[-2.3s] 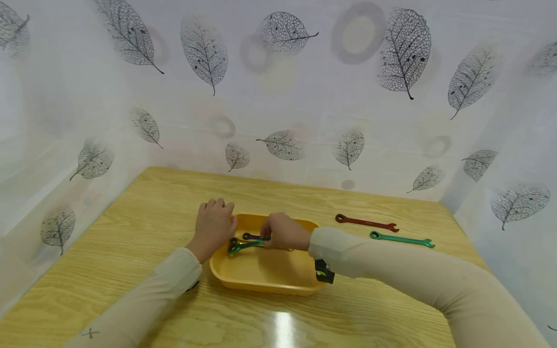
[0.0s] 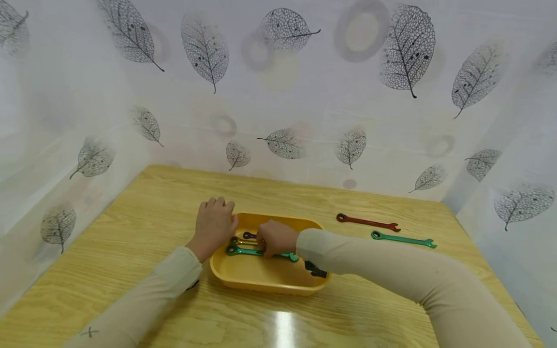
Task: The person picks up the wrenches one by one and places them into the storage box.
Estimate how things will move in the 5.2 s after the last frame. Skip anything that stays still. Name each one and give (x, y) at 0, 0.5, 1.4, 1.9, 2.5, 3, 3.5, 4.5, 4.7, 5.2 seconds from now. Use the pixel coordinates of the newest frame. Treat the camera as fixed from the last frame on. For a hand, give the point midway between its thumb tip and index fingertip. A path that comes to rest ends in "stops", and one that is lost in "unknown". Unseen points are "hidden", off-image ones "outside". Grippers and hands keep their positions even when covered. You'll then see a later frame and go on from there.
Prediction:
right hand: (263, 256) (263, 257) (262, 257) (263, 257) (263, 255) (263, 251) (266, 250) (286, 240) (290, 237) (302, 234)

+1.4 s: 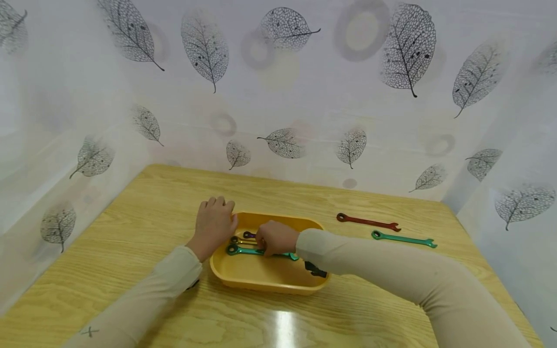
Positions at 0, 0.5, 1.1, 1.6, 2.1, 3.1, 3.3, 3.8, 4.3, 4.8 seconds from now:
right hand: (262, 256) (263, 256) (263, 255) (263, 251) (265, 249) (286, 239) (290, 236) (302, 234) (324, 230) (346, 225)

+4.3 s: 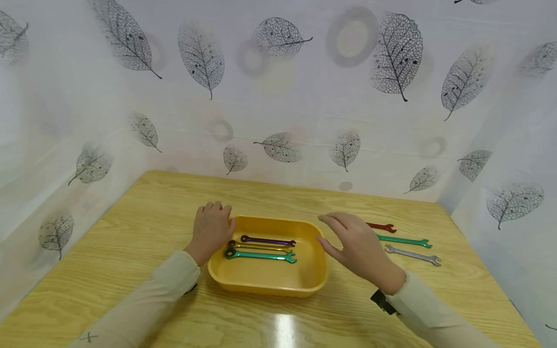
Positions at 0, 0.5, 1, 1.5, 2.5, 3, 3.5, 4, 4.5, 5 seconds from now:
right hand: (319, 230) (341, 226) (364, 226) (383, 228) (403, 229) (406, 232) (414, 238) (418, 242) (422, 246) (423, 248)

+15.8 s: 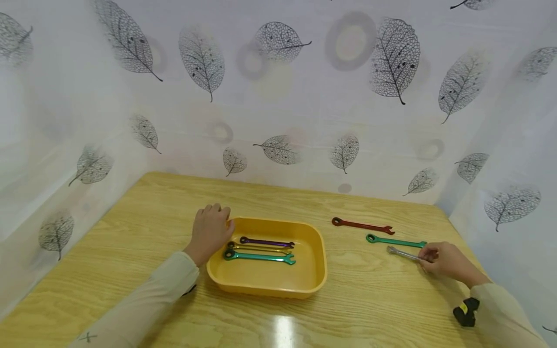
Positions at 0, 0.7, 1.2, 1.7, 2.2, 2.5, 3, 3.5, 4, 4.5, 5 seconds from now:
silver open-end wrench: (413, 257) (416, 256) (418, 248) (415, 241) (409, 233) (403, 229) (398, 225) (390, 222) (385, 221) (369, 218) (344, 218)
right hand: (420, 264) (424, 264) (426, 257) (424, 249) (416, 241) (413, 237) (408, 233) (401, 230) (396, 229) (378, 226) (354, 225)

